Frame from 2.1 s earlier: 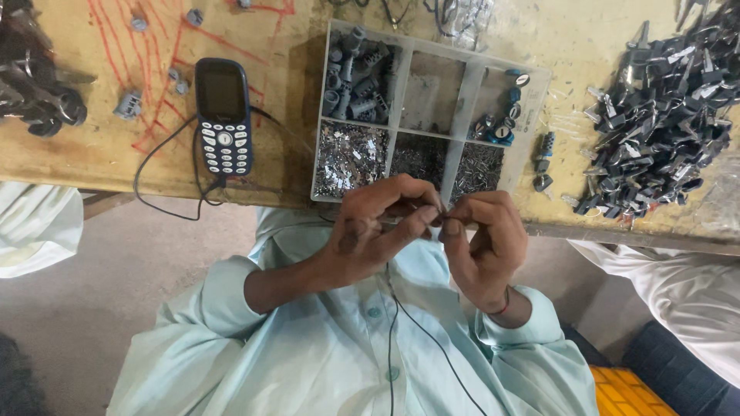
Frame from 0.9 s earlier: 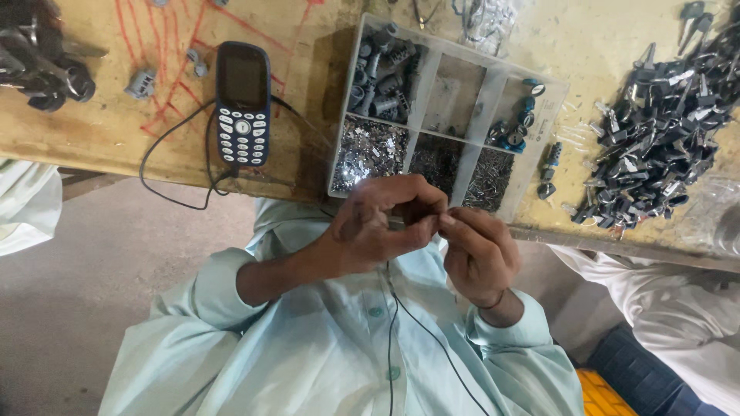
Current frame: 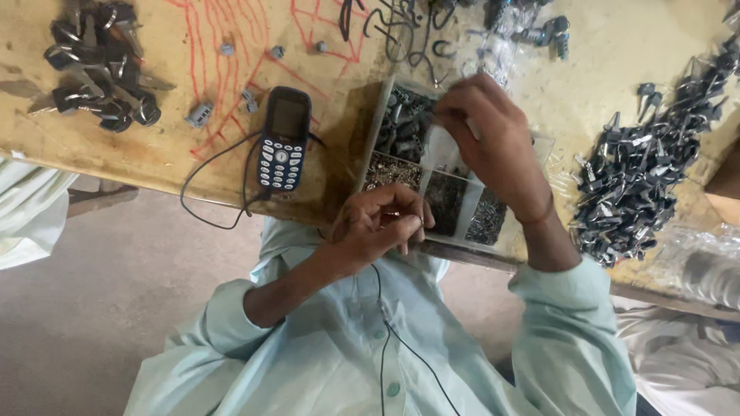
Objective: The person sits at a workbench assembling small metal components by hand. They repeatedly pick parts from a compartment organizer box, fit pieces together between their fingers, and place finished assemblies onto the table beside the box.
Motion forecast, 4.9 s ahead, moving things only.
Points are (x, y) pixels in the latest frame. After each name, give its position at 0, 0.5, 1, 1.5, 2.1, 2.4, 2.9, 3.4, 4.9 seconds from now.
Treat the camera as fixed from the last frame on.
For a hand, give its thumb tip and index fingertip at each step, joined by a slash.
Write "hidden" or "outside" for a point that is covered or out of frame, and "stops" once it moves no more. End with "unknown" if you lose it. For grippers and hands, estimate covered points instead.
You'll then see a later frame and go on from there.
grey slotted lock cylinder: (439, 118) (461, 232) (458, 245) (450, 245) (439, 239) (447, 241) (440, 243) (450, 238) (464, 254)
blue lock cap: hidden hidden hidden hidden hidden hidden (520, 166) (460, 239) (471, 256)
left hand: (416, 221)/(420, 219) (437, 245)/(436, 239) (446, 251)/(441, 247) (443, 244)/(437, 237) (431, 241)/(424, 237) (439, 249)/(440, 232) (435, 246)/(441, 239) (437, 252)/(450, 239) (463, 265)/(480, 244)
right hand: (434, 115)/(440, 102) (453, 238)/(467, 202) (467, 243)/(464, 231) (463, 249)/(457, 239) (454, 242)/(455, 235) (457, 247)/(463, 226) (514, 166)/(520, 164) (462, 247)/(456, 232) (532, 242)/(548, 234)

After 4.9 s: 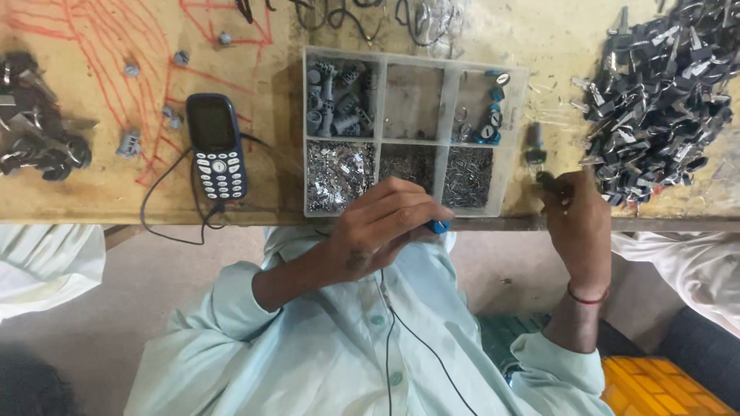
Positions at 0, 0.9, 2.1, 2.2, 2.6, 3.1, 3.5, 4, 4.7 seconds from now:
black-headed keys with a lock cylinder fitted: (538, 159) (433, 195) hidden hidden hidden hidden hidden hidden hidden
left hand: (436, 236)/(442, 213) (421, 233)/(428, 208) (332, 206)/(338, 177) (334, 206)/(337, 184) (353, 192)/(342, 189) (385, 195)/(391, 185) (411, 208)/(418, 188) (408, 211)/(413, 197) (386, 196)/(391, 183)
right hand: (543, 186)/(560, 174) (417, 241)/(447, 208) (413, 205)/(413, 187) (411, 200)/(414, 185) (411, 190)/(413, 179) (435, 187)/(426, 191) (435, 192)/(418, 193) (431, 196)/(419, 199) (416, 190)/(421, 182)

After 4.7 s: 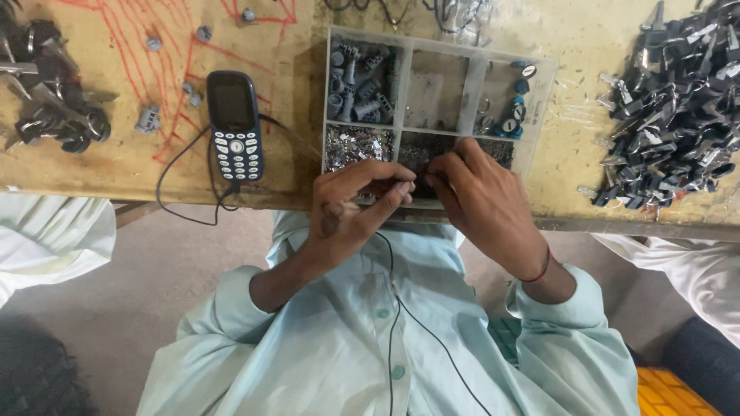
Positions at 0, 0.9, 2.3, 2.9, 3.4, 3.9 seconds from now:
left hand: (404, 185)/(409, 172) (429, 206)/(429, 194) (414, 182)/(419, 177) (421, 185)/(425, 180) (419, 184)/(428, 178) (420, 192)/(428, 183)
right hand: (433, 181)/(439, 173) (445, 202)/(459, 181) (447, 183)/(451, 181) (453, 183)/(456, 176) (437, 192)/(445, 186) (443, 198)/(449, 190)

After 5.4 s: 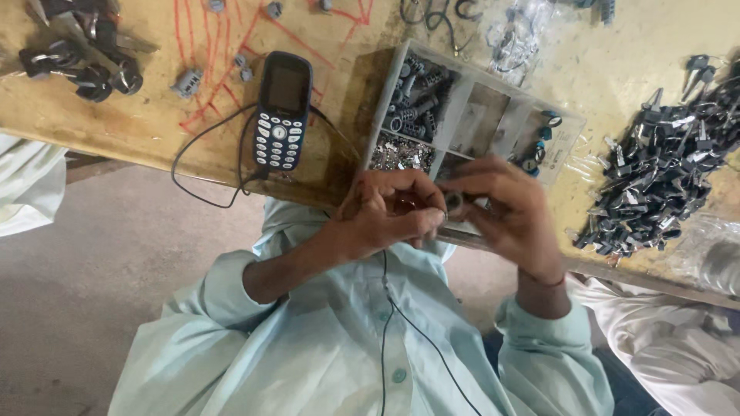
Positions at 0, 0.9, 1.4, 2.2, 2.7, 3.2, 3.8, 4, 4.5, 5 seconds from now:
grey slotted lock cylinder: (453, 202) (438, 208) (439, 232) (432, 229) (440, 213) (448, 227) hidden hidden hidden (585, 170)
blue lock cap: hidden hidden (524, 147) (441, 229) (442, 202) (457, 229) hidden hidden hidden (580, 179)
pair of black-headed keys: hidden hidden hidden hidden (621, 178) (623, 221) (464, 259) (549, 258) (653, 223) (571, 193)
left hand: (439, 219)/(443, 215) (453, 218)/(451, 211) (449, 245)/(464, 233) (454, 250)/(475, 229) (458, 215)/(468, 197) (468, 236)/(490, 217) (463, 263)/(485, 244) (472, 288)/(493, 223) (423, 210)/(438, 173) (378, 193)/(373, 186)
right hand: (453, 208)/(451, 187) (469, 221)/(467, 202) (526, 146)/(530, 138) (454, 231)/(463, 211) (600, 188)/(613, 184) (625, 215)/(634, 216) (467, 259)/(478, 221) (545, 252)/(573, 221) (645, 221)/(674, 205) (445, 217)/(456, 206)

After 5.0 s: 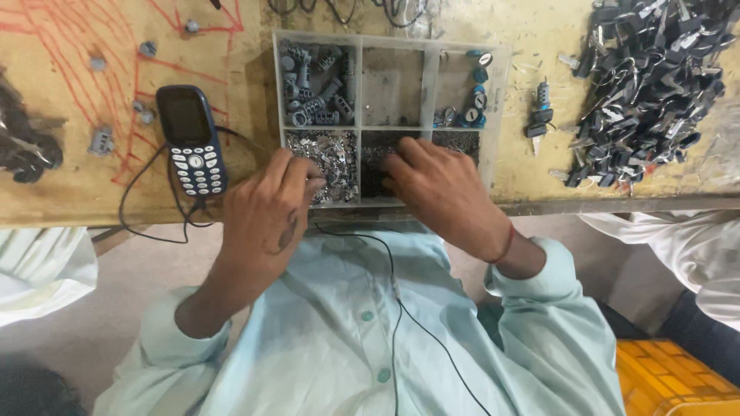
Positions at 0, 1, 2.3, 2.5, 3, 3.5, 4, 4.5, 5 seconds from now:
left hand: (316, 186)/(310, 181) (393, 194)/(396, 177) (377, 244)/(382, 232) (372, 217)/(372, 207) (391, 209)/(391, 202) (401, 207)/(404, 196) (412, 214)/(412, 199) (475, 200)/(480, 198) (443, 213)/(449, 207)
right hand: (399, 191)/(405, 177) (416, 188)/(418, 178) (402, 247)/(399, 219) (449, 186)/(453, 178) (460, 176)/(465, 166) (425, 203)/(434, 189) (436, 210)/(431, 205) (498, 198)/(493, 193) (478, 153)/(481, 131)

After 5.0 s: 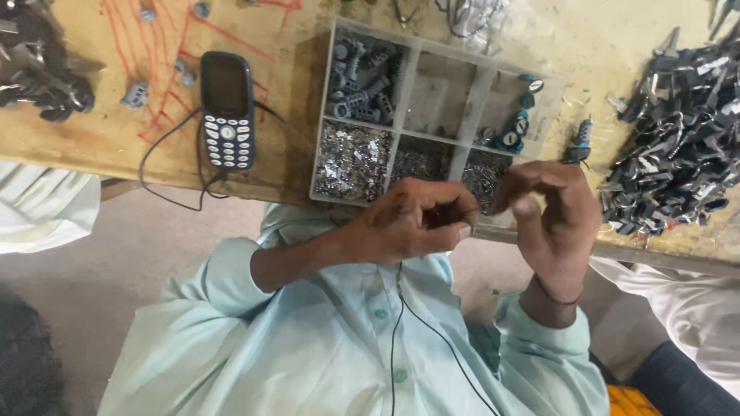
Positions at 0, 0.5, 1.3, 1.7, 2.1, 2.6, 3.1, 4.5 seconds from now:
pair of black-headed keys: (577, 156) (577, 156) (577, 156) (577, 156) (577, 156) (577, 156) hidden (527, 128)
grey slotted lock cylinder: hidden (416, 91) (441, 209) (430, 203) (431, 210) (427, 218) (415, 221) (429, 226)
left hand: (466, 235)/(471, 229) (402, 233)/(406, 225) (426, 224)/(417, 217) (425, 210)/(418, 208) (424, 216)/(409, 216) (414, 223)/(402, 220) (413, 230)/(415, 220) (422, 233)/(428, 226)
right hand: (514, 183)/(522, 161) (410, 111)/(415, 84) (458, 213)/(440, 199) (458, 213)/(443, 193) (448, 207)/(441, 198) (443, 221)/(439, 210) (538, 113)/(547, 103) (514, 121)/(522, 115)

